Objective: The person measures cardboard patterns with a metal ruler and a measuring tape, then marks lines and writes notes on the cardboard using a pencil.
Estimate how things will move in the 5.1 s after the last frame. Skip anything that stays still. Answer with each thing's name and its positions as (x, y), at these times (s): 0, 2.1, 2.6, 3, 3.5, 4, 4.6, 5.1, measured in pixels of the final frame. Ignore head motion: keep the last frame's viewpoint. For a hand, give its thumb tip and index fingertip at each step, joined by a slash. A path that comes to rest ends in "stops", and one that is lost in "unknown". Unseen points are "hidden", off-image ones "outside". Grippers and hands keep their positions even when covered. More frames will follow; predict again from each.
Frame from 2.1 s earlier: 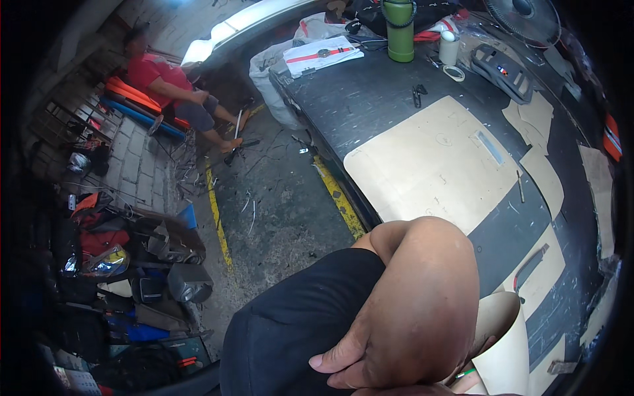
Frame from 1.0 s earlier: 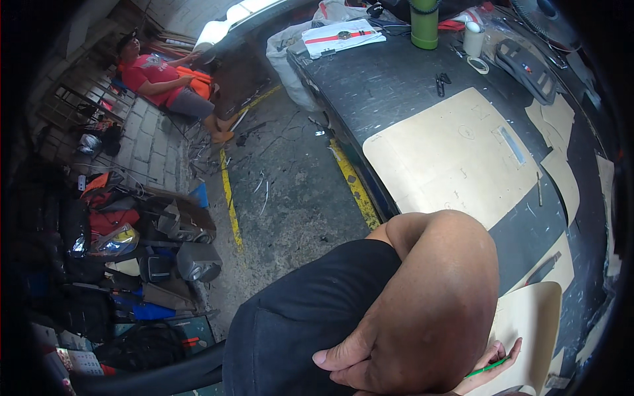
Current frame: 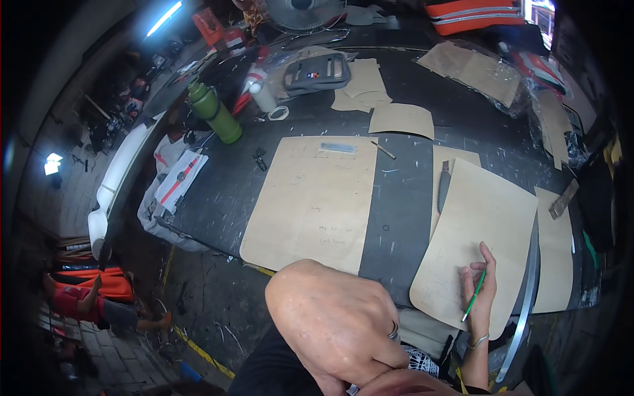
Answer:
green pencil: (474, 295) (473, 293) (472, 295) (493, 288) (489, 289) (492, 287) (501, 299) (496, 304)
cardboard sheet with pencilled grid: (477, 247) (477, 247) (477, 247) (477, 247) (477, 247) (477, 247) (486, 259) (476, 264)
left hand: (369, 385)/(381, 363) (385, 372)/(383, 358) (393, 375)/(391, 365) (466, 269)/(483, 252) (445, 244)/(448, 223) (439, 237)/(440, 220) (437, 245)/(444, 232) (433, 248)/(450, 232)
right hand: (469, 273)/(485, 246) (468, 271)/(486, 246) (467, 273)/(485, 249) (496, 256)/(486, 241) (488, 257)/(476, 245) (490, 257)/(478, 246) (498, 271)/(493, 254) (485, 284)/(491, 276)

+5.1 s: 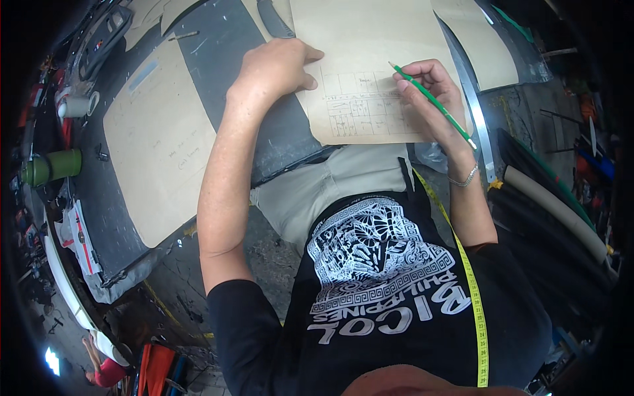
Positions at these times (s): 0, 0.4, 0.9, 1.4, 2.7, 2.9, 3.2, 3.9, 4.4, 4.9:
green pencil: (434, 102) (417, 104) (413, 86) (407, 91) (414, 103) (416, 103) (416, 105) (439, 84) (398, 81) (398, 87)
left hand: (308, 83)/(317, 54) (323, 83)/(332, 49) (313, 82)/(325, 46) (313, 85)/(327, 46) (313, 86)/(326, 47) (313, 86)/(326, 47) (313, 87)/(325, 47) (331, 77)/(338, 34) (320, 81)/(321, 46) (309, 82)/(321, 42)
right hand: (403, 84)/(404, 72) (387, 88)/(388, 78) (374, 75)/(376, 71) (358, 86)/(369, 89) (372, 93)/(381, 99) (372, 94)/(382, 100) (372, 95)/(382, 101) (392, 73)/(395, 64) (353, 80)/(363, 82) (350, 85)/(360, 88)

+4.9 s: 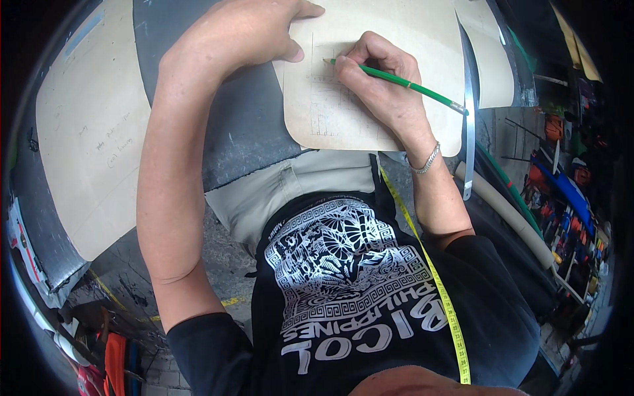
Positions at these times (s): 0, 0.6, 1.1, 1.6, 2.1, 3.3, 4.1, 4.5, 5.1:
green pencil: (399, 81) (400, 82) (403, 83) (411, 76) (408, 82) (415, 82) (419, 83) stops
left hand: (291, 52)/(323, 6) (303, 53)/(311, 10) (296, 50)/(333, 3) (323, 52)/(343, 8) (300, 57)/(329, 9) (304, 63)/(347, 6) (302, 62)/(344, 6) (321, 59)/(355, 7) (331, 55)/(346, 10)
right hand: (342, 65)/(353, 71) (344, 66)/(355, 70) (346, 64)/(356, 71) (354, 59)/(364, 69) (355, 63)/(363, 71) (358, 64)/(367, 72) (361, 63)/(369, 72) (363, 62)/(372, 72) (368, 61)/(375, 69)

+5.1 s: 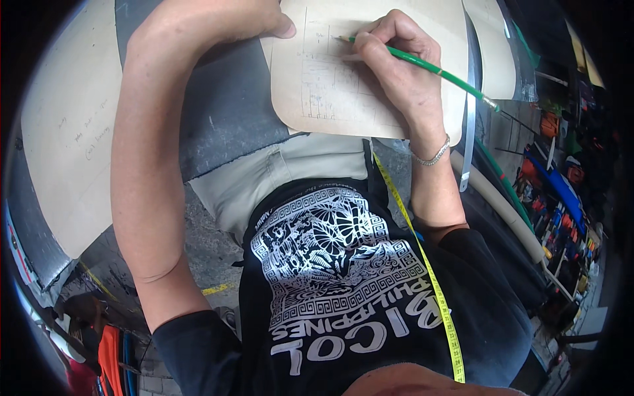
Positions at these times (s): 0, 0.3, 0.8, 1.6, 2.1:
green pencil: (420, 62) (418, 64) (430, 45) (392, 72) (402, 69)
left hand: (320, 32)/outside (285, 39)/outside (312, 32)/outside (294, 29)/outside (312, 25)/outside
right hand: (362, 39)/(370, 48) (354, 41)/(363, 50) (392, 11)/(399, 12) (331, 55)/(341, 61) (339, 53)/(348, 59)

